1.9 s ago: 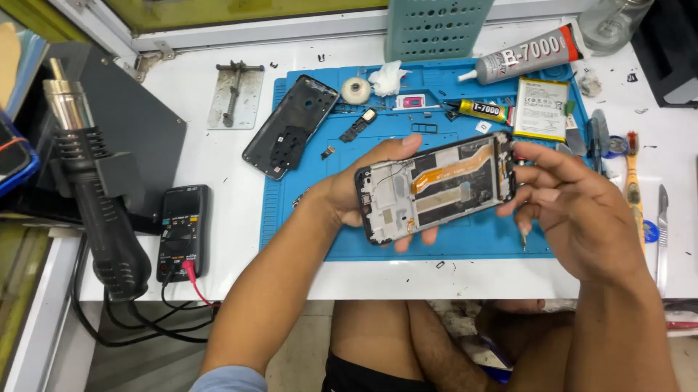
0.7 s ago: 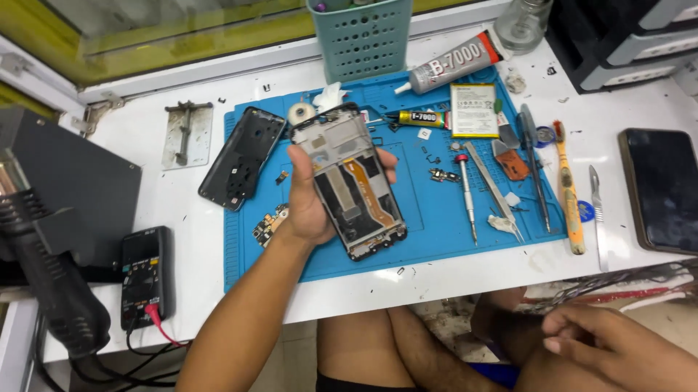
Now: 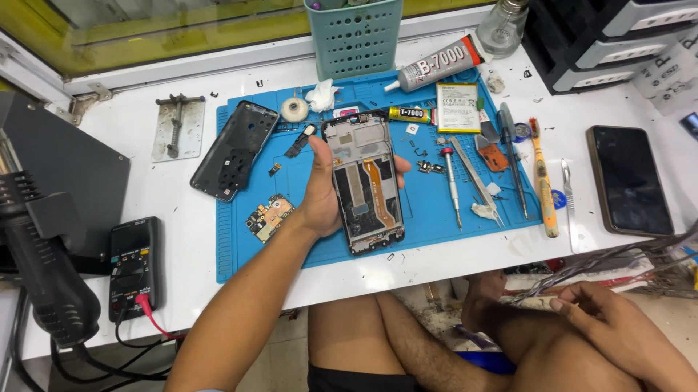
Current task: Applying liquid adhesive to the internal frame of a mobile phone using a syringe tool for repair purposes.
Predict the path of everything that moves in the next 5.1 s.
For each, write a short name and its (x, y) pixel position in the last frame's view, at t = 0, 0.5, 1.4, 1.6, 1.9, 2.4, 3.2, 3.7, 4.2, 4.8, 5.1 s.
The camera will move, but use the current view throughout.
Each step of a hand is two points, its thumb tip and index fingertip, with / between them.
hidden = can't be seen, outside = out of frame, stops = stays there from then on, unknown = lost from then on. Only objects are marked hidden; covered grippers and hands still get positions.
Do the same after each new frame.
phone frame with orange flex cable: (364, 182) (354, 176) (366, 176) (364, 178) (359, 176) (362, 177) (334, 163) (346, 168) stops
syringe with teal pen plunger: hidden outside outside outside outside outside (441, 95) (432, 128) (423, 133) (403, 162) (407, 166)
left hand: (312, 141)/(393, 147) (303, 132)/(385, 157) (323, 136)/(392, 145) (322, 135)/(392, 145) (317, 134)/(387, 144) (328, 137)/(399, 162) (279, 123)/(377, 108) (294, 128)/(385, 107) (303, 130)/(375, 112) (315, 140)/(368, 109) (316, 142)/(370, 111)
right hand: (559, 303)/(557, 309) (550, 299)/(560, 313) (555, 284)/(567, 301) (497, 215)/(497, 219) outside outside (480, 101)/(503, 75) (459, 133)/(482, 110) (449, 139)/(469, 119) (379, 165)/(435, 97) (374, 176)/(415, 121)

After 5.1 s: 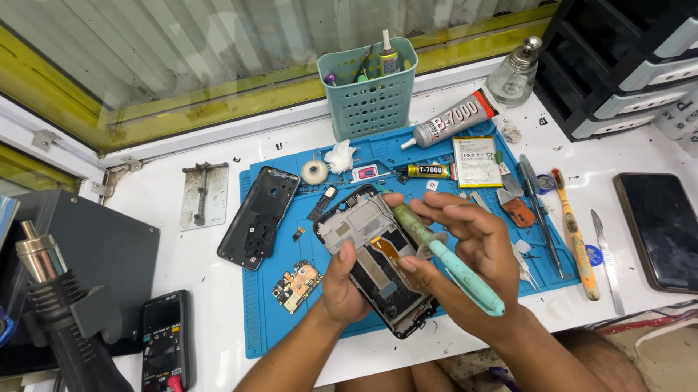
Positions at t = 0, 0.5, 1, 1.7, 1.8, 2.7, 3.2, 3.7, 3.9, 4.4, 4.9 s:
phone frame with orange flex cable: (374, 261) (390, 270) (391, 263) (398, 264) (399, 264) (402, 265) (399, 265) stops
syringe with teal pen plunger: (437, 248) (457, 235) (520, 213) (527, 214) (527, 214) (554, 241) (582, 229) (580, 224) (583, 223) (579, 227) (578, 230)
left hand: (348, 243)/(396, 200) (359, 244)/(414, 207) (353, 228)/(422, 221) (359, 226)/(428, 223) (360, 227)/(428, 224) (364, 230)/(433, 228) (366, 234)/(434, 232) (362, 233)/(431, 231) stops
right hand: (406, 268)/(445, 216) (431, 242)/(442, 218) (493, 231)/(494, 200) (660, 236)/(499, 197) (666, 236)/(502, 194) outside/(535, 238) outside/(574, 237) outside/(583, 219) outside/(572, 207) outside/(577, 216) outside/(570, 211)

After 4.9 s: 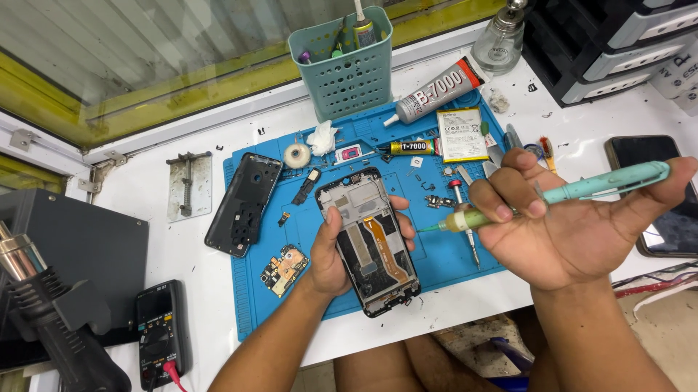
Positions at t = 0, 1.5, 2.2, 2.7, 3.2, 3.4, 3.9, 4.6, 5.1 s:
phone frame with orange flex cable: (369, 242) (390, 257) stops
syringe with teal pen plunger: (549, 197) (468, 241) (452, 236) (460, 233) stops
left hand: (332, 210)/(405, 206) (342, 214)/(424, 219) (343, 213)/(420, 219) (346, 212)/(421, 217) (347, 212)/(422, 219) (348, 212)/(421, 219) (346, 211)/(422, 221) (348, 211)/(422, 228) (347, 210)/(421, 222)
right hand: (683, 175)/(536, 177) (560, 266)/(467, 217) (540, 258)/(459, 221) (554, 263)/(467, 218) (556, 260)/(466, 217) (560, 257)/(465, 219) (569, 253)/(466, 220) (582, 250)/(465, 220) (588, 247)/(465, 219)

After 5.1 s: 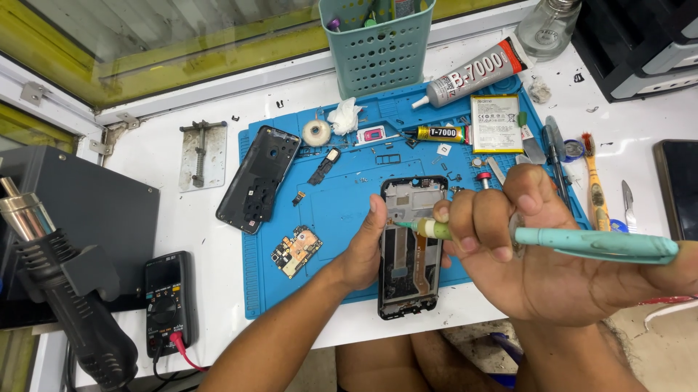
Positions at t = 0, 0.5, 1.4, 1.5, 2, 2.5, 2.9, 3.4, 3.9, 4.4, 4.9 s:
phone frame with orange flex cable: (412, 248) (413, 248) (414, 249) (414, 249) (414, 248) (415, 248) (413, 248) (414, 249) (414, 249) (393, 229) (346, 197)
syringe with teal pen plunger: (523, 236) (526, 236) (530, 236) (529, 237) (529, 237) (529, 236) (520, 235) (533, 232) (527, 233) (549, 234) (525, 258)
left hand: (371, 196)/(449, 215) (373, 195)/(451, 216) (373, 198)/(452, 220) (374, 197)/(451, 219) (374, 197)/(450, 216) (375, 198)/(452, 221) (374, 198)/(449, 219) (375, 199)/(451, 216) (376, 198)/(451, 219) (349, 177)/(420, 177) (281, 165)/(370, 151)
right hand: (697, 272)/(526, 222) outside/(527, 225) outside/(537, 225) outside/(535, 225) outside/(533, 225) outside/(534, 222) (662, 280)/(528, 221) (685, 276)/(538, 219) (697, 262)/(531, 220) (682, 281)/(559, 214) (624, 289)/(538, 237)

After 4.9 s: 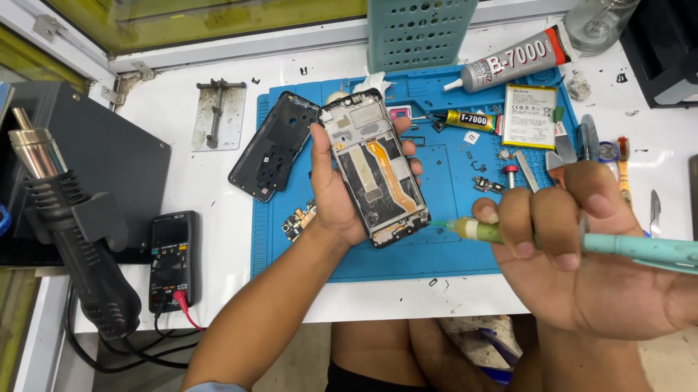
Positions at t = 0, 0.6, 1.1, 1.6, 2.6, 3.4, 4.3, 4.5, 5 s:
syringe with teal pen plunger: (587, 244) (516, 247) (514, 248) (512, 247) (512, 244) (532, 231) (506, 225) (504, 225) (506, 231)
right hand: outside/(599, 225) (664, 296)/(523, 237) (676, 292)/(515, 235) (682, 278)/(512, 212) (675, 276)/(515, 239) (666, 278)/(541, 212) (607, 257)/(527, 215) (605, 260)/(521, 212) (622, 276)/(525, 218)

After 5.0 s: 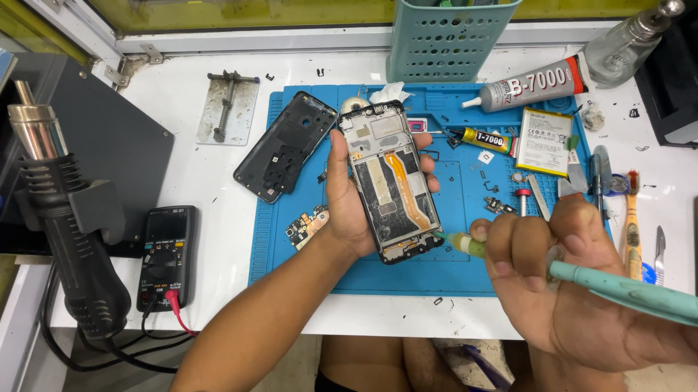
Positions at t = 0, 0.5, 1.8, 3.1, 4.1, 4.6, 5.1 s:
syringe with teal pen plunger: (558, 270) (557, 273) (535, 284) (556, 285) (510, 291) stops
left hand: (333, 133)/(429, 139) (333, 133)/(429, 139) (339, 135)/(432, 145) (344, 135)/(439, 145) (342, 140)/(434, 150) stops
right hand: outside/(572, 256) outside/(572, 254) outside/(535, 275) outside/(546, 251) (679, 347)/(501, 259) (686, 354)/(511, 263) (686, 350)/(516, 275)

